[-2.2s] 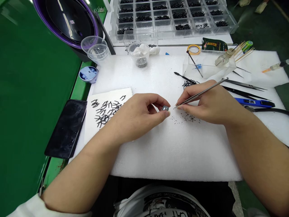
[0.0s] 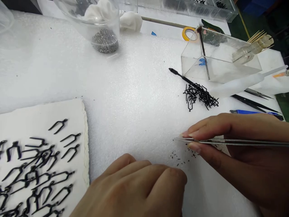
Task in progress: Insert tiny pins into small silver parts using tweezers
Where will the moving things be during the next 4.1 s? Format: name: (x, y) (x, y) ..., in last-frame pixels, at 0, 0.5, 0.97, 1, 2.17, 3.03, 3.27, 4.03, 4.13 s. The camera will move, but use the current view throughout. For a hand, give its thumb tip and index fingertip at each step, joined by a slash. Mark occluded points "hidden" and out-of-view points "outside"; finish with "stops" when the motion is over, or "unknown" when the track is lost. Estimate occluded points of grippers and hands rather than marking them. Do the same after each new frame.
silver metal tweezers: (235, 142) (234, 141) (240, 142) (242, 140) hidden (261, 197) (260, 198) (281, 161) (268, 149)
small silver part: hidden hidden (182, 190) (182, 190) (173, 161) (170, 159) (168, 157) (167, 159) (166, 156)
right hand: (194, 139)/(193, 137) (193, 143)/(192, 141) (191, 141)/(194, 143) (191, 140)/(195, 143) (209, 187)/(213, 186) unknown

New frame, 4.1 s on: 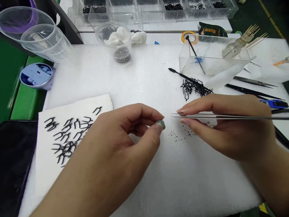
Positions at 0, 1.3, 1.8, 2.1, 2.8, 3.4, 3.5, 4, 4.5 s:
silver metal tweezers: (230, 117) (226, 118) (231, 119) (225, 133) (223, 137) (226, 137) (227, 137) (228, 143) (231, 150)
small silver part: (161, 125) (164, 130) (162, 129) (163, 130) stops
left hand: (162, 125)/(160, 121) (167, 131)/(165, 126) (167, 132)/(166, 124) (165, 133)/(164, 128) (168, 135)/(163, 133) (168, 134)/(164, 134) (169, 134)/(164, 134) (168, 134)/(163, 133) (165, 133)/(165, 130)
right hand: (187, 119)/(187, 117) (183, 122)/(184, 121) (186, 122)/(188, 124) (187, 132)/(189, 132) (186, 134)/(184, 135) (188, 132)/(185, 135) (187, 131)/(185, 134) (184, 132)/(186, 138) (188, 135)/(191, 147)

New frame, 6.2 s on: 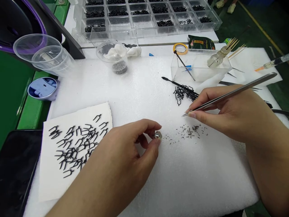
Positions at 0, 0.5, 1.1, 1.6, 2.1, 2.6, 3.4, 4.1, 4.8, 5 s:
silver metal tweezers: (229, 95) (227, 97) (222, 127) (217, 133) (218, 134) (219, 140) (231, 157) (224, 120) (205, 112) (205, 112)
right hand: (192, 114)/(191, 112) (190, 114)/(191, 113) (184, 132)/(187, 131) (178, 135)/(177, 136) (178, 138)/(177, 138) (178, 138)/(175, 139) (179, 143)/(179, 149) (185, 124)/(180, 120) (187, 129)/(185, 128) (189, 130)/(185, 128)

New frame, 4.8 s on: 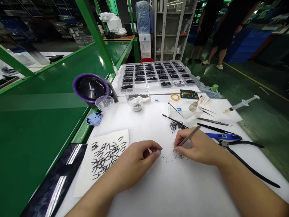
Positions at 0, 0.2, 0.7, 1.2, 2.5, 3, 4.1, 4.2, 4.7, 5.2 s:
silver metal tweezers: (187, 138) (187, 138) (187, 139) (186, 139) (192, 135) (193, 134) (186, 145) (187, 142) (194, 134) (193, 135)
left hand: (160, 151)/(161, 151) (160, 150)/(161, 151) (160, 151)/(159, 150) (162, 151)/(160, 151) (162, 158)/(160, 152) stops

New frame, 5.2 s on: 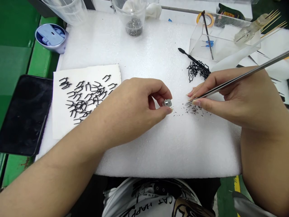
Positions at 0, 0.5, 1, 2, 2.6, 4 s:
silver metal tweezers: (238, 78) (240, 79) (237, 93) (237, 95) (248, 111) outside
left hand: (171, 108)/(169, 104) (170, 109)/(168, 106) (171, 110)/(168, 106) (172, 110)/(168, 106) (170, 109)/(168, 105) (171, 101)/(166, 97)
right hand: (197, 101)/(194, 97) (196, 101)/(195, 97) (189, 108)/(194, 101) (186, 110)/(191, 104) (182, 109)/(185, 107) (240, 58)/(224, 67)

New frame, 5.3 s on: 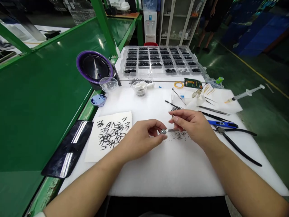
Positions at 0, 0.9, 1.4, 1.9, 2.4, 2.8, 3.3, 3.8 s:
black fork-shaped plastic piece: (172, 116) (171, 118) (169, 123) (168, 125) (167, 126) (168, 127) (168, 129) (168, 131)
right hand: (172, 117)/(168, 114) (172, 118)/(168, 118) (170, 124)/(168, 120) (170, 125)/(168, 122) (170, 126)/(167, 122) (173, 129)/(170, 129) (172, 132)/(168, 131) (173, 133)/(170, 133)

